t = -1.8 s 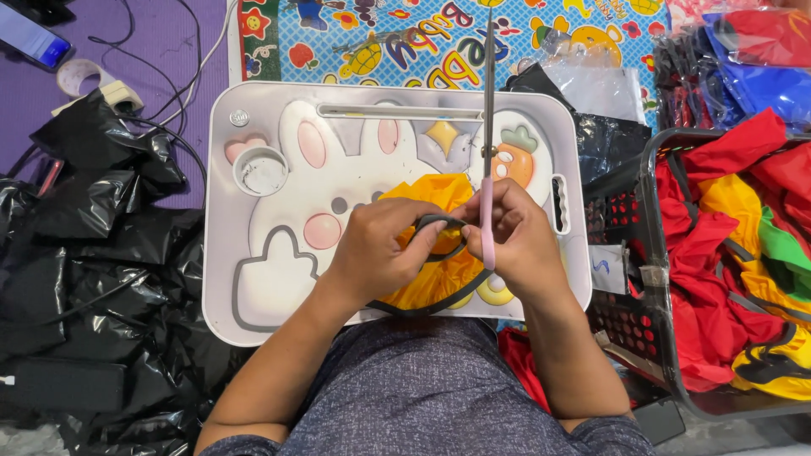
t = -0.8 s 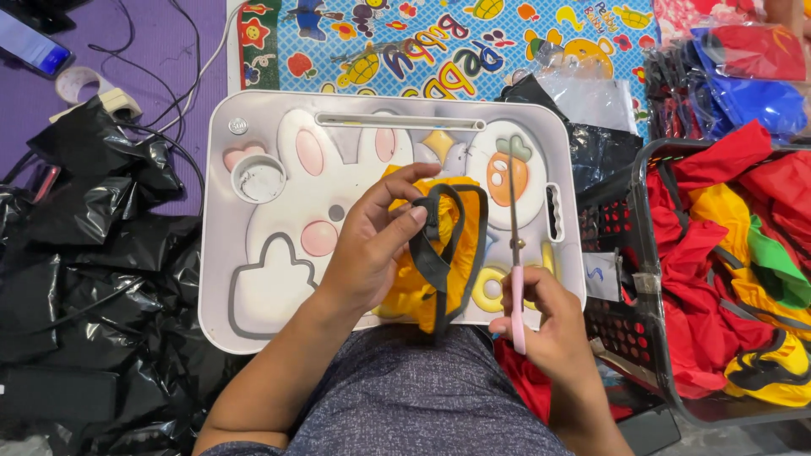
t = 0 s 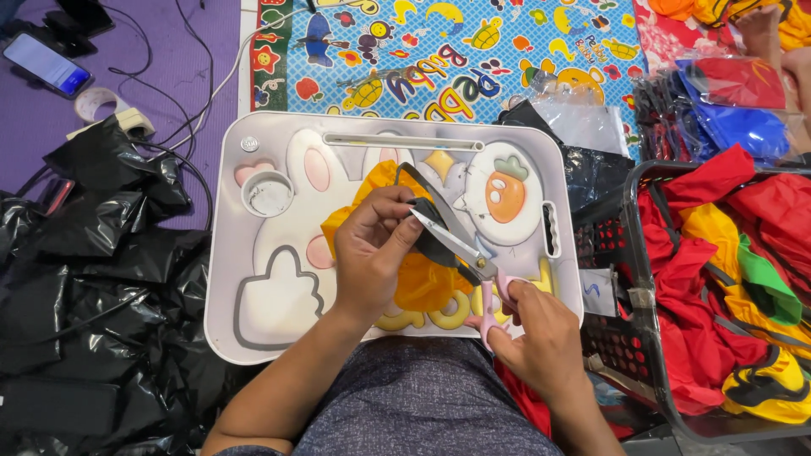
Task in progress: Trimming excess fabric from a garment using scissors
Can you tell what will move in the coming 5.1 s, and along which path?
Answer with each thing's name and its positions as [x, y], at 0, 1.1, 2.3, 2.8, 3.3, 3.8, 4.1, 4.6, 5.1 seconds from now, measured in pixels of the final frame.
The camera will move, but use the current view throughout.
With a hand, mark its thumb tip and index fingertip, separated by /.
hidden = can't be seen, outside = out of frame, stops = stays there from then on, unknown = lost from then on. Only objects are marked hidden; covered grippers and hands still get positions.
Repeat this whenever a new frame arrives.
yellow fabric cover with black trim and strap: [413, 241] [409, 237] [358, 188] [357, 186] [357, 185] [395, 221] [395, 223] [401, 231] [401, 234]
pink-handled scissors: [482, 263] [490, 259] [478, 265] [485, 260] [490, 257] [482, 261] [475, 261] [496, 254] [502, 262]
left hand: [416, 220]/[409, 216] [408, 225]/[399, 213] [411, 230]/[411, 225] [406, 229]/[410, 225] [408, 230]/[412, 224] [407, 224]/[404, 216] [408, 229]/[404, 221] [404, 227]/[400, 219] [396, 218]/[386, 215]
right hand: [487, 313]/[512, 306] [469, 320]/[512, 309] [464, 325]/[510, 312] [489, 312]/[525, 303] [517, 300]/[536, 311] [467, 320]/[515, 309] [459, 312]/[504, 311] [466, 309]/[503, 312] [472, 321]/[509, 300]

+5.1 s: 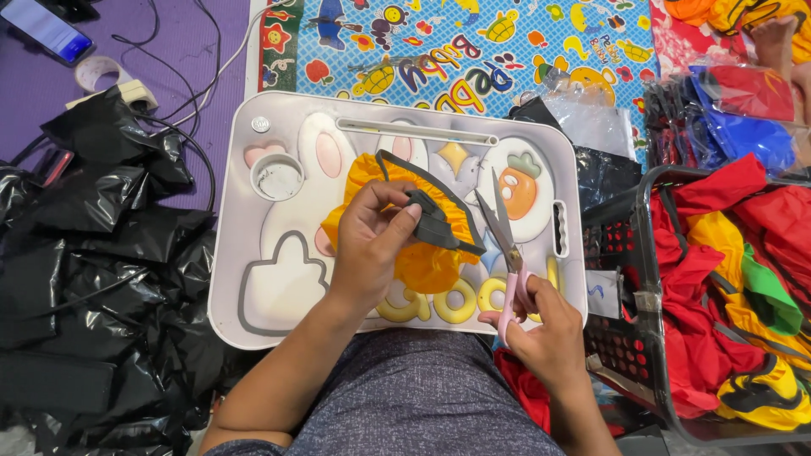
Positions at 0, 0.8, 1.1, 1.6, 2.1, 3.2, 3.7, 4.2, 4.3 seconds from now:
pink-handled scissors: [514, 260] [499, 274] [496, 272] [489, 261] [512, 252] [504, 256] [493, 262] stops
left hand: [414, 209]/[405, 205] [416, 208]/[417, 187] [417, 210]/[416, 189] [421, 213]/[418, 198] [417, 216]/[416, 198] [428, 223]/[417, 209] stops
right hand: [481, 316]/[520, 298] [503, 334]/[529, 319] [503, 331]/[531, 323] [476, 320]/[522, 314] [491, 307]/[529, 310] [487, 325]/[526, 294] [504, 317]/[527, 311] [485, 310]/[530, 306] [490, 304]/[530, 304]

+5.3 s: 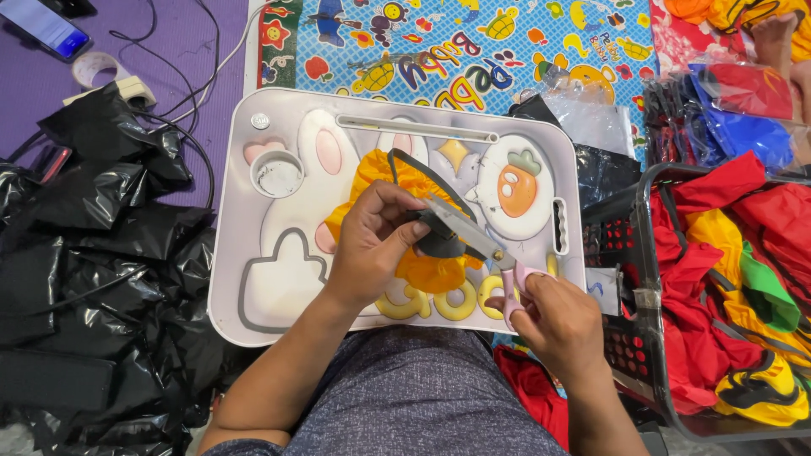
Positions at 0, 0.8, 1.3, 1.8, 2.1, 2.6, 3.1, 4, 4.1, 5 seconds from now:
yellow fabric cover with black trim and strap: [416, 223] [405, 204] [410, 201] [412, 200] [410, 204] [421, 234] stops
pink-handled scissors: [499, 257] [530, 196] [545, 172] [489, 190] [497, 197] [503, 249] [491, 270] [505, 270] [498, 271] [484, 264]
left hand: [425, 225]/[414, 208] [445, 232]/[440, 221] [446, 236]/[442, 218] [448, 235]/[444, 216] [448, 235]/[454, 215] [434, 223]/[437, 208] [432, 225]/[430, 213] [427, 224]/[427, 212] stops
right hand: [501, 296]/[535, 312] [473, 248]/[502, 222] [487, 212]/[510, 202] [466, 234]/[489, 228] [486, 220]/[500, 226] [482, 311]/[502, 278] [495, 324]/[504, 305] [499, 325]/[505, 307] [496, 324]/[506, 311] [487, 313]/[506, 310]

